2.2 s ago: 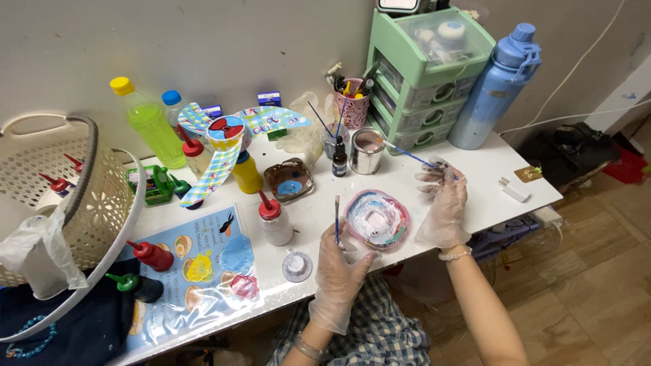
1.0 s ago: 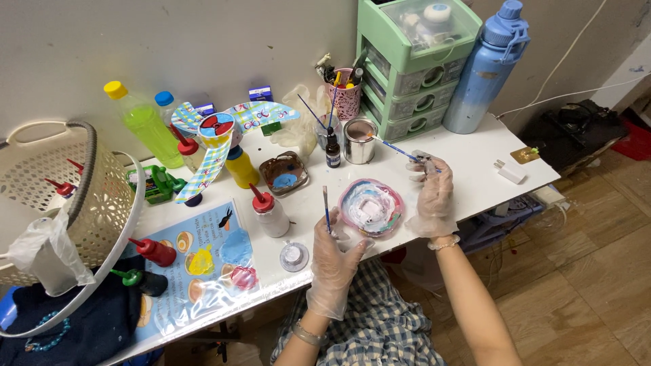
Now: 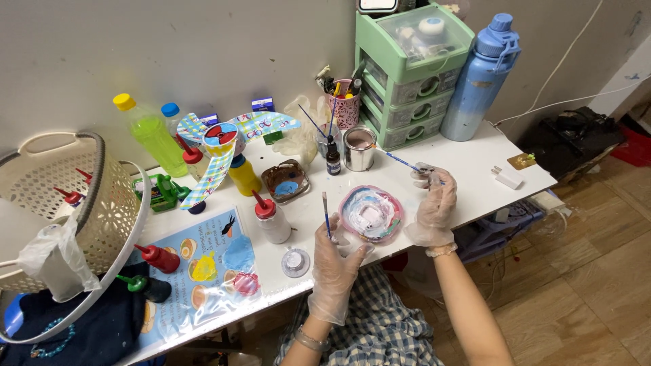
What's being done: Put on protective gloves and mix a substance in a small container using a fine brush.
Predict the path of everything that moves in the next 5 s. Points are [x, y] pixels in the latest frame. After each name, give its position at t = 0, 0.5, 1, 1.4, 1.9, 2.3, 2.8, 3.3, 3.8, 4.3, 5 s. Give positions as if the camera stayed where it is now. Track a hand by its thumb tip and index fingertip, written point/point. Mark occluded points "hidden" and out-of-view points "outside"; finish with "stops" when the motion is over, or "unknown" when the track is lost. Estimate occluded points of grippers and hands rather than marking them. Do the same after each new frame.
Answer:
thin blue paintbrush: [402, 162] [399, 162] [411, 158] [407, 158] [406, 159] [407, 160] [407, 160] [381, 131] hidden hidden hidden
right hand: [436, 175]/[428, 170] [429, 175]/[421, 168] [444, 165]/[442, 165] [434, 165]/[427, 159] [429, 165]/[423, 158] [433, 166]/[427, 159] [439, 168]/[430, 159] [389, 115]/[390, 123] [347, 108]/[356, 118] [344, 106]/[356, 114] [344, 109]/[357, 119]

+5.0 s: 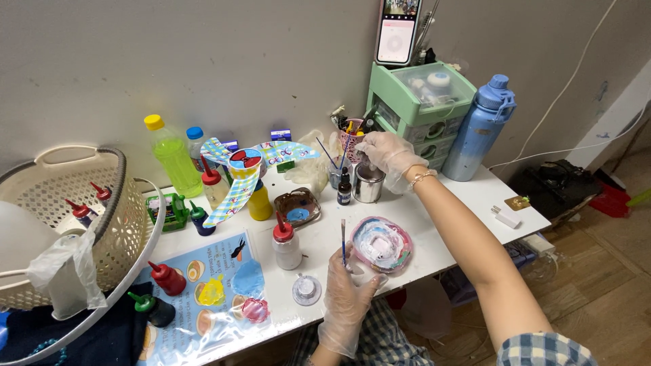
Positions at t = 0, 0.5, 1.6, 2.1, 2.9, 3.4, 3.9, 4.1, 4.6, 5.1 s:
thin blue paintbrush: hidden hidden hidden hidden hidden hidden hidden [381, 154] [391, 143] [389, 150]
right hand: [359, 144]/[371, 155] [359, 143]/[368, 152] [365, 141]/[374, 153] [358, 144]/[367, 156] [360, 141]/[370, 153] [363, 144]/[373, 154] [360, 143]/[370, 154] [377, 125]/[387, 146] [402, 115]/[406, 129] [398, 126]/[405, 137]

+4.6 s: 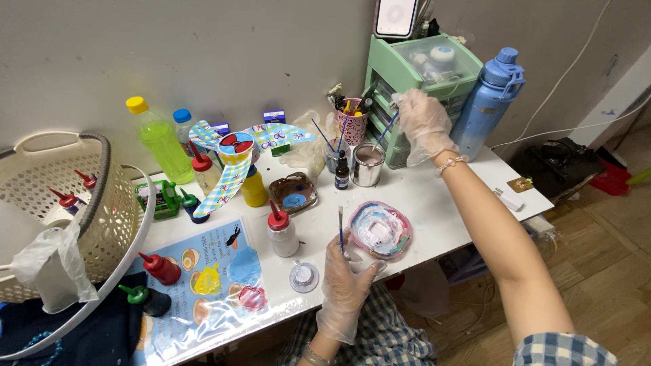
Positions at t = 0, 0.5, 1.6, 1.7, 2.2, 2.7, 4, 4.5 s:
right hand: [403, 94]/[407, 109] [398, 106]/[406, 117] [373, 130]/[382, 142] [368, 128]/[376, 140] [369, 127]/[379, 140] [370, 125]/[382, 139] [373, 125]/[371, 132] [370, 124]/[379, 140]

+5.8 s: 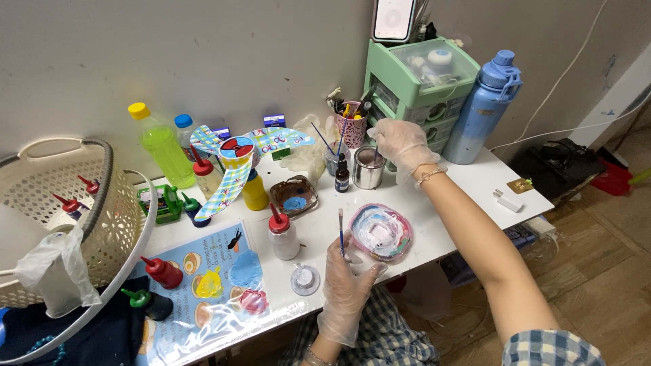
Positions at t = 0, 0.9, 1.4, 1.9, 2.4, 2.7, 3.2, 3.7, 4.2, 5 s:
thin blue paintbrush: [377, 149] hidden hidden hidden [388, 135] [393, 128] [389, 138] hidden hidden [384, 148]
right hand: [376, 130]/[378, 141] [375, 128]/[383, 141] [377, 127]/[374, 136] [368, 127]/[379, 142] [399, 104]/[403, 120] [404, 96]/[409, 108] [393, 108]/[406, 128] [374, 136]/[372, 142] [386, 133]/[382, 142] [381, 146]/[383, 146]

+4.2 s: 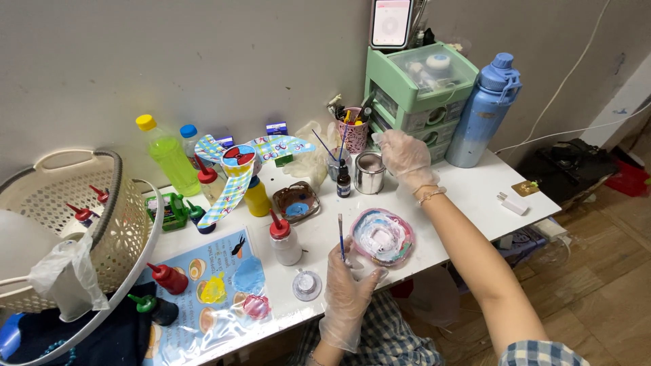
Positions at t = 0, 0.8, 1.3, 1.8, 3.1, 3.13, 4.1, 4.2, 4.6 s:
right hand: [385, 139]/[381, 148] [381, 152]/[382, 152] [381, 152]/[386, 154] [383, 150]/[390, 161] [388, 149]/[389, 154] stops

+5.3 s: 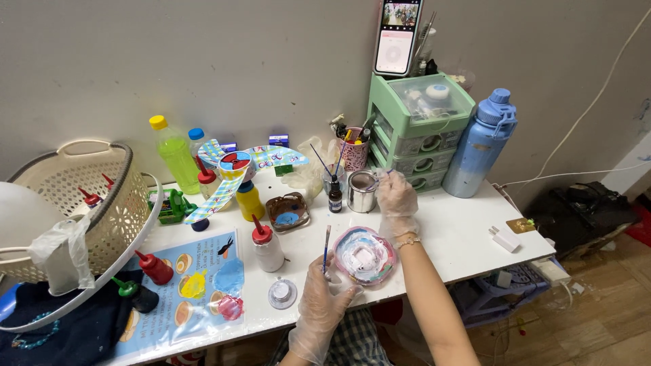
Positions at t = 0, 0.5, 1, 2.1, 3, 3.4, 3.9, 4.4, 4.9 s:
thin blue paintbrush: [378, 180] [375, 179] [378, 181] [396, 175] [401, 175] [398, 174] [394, 172] [396, 172] [390, 172]
right hand: [383, 172]/[385, 178] [374, 173]/[380, 185] [379, 171]/[379, 181] [409, 166]/[402, 173] [420, 168]/[408, 166] [418, 168]/[409, 167] [413, 168]/[406, 164] [416, 168]/[407, 164] [409, 167]/[398, 163]

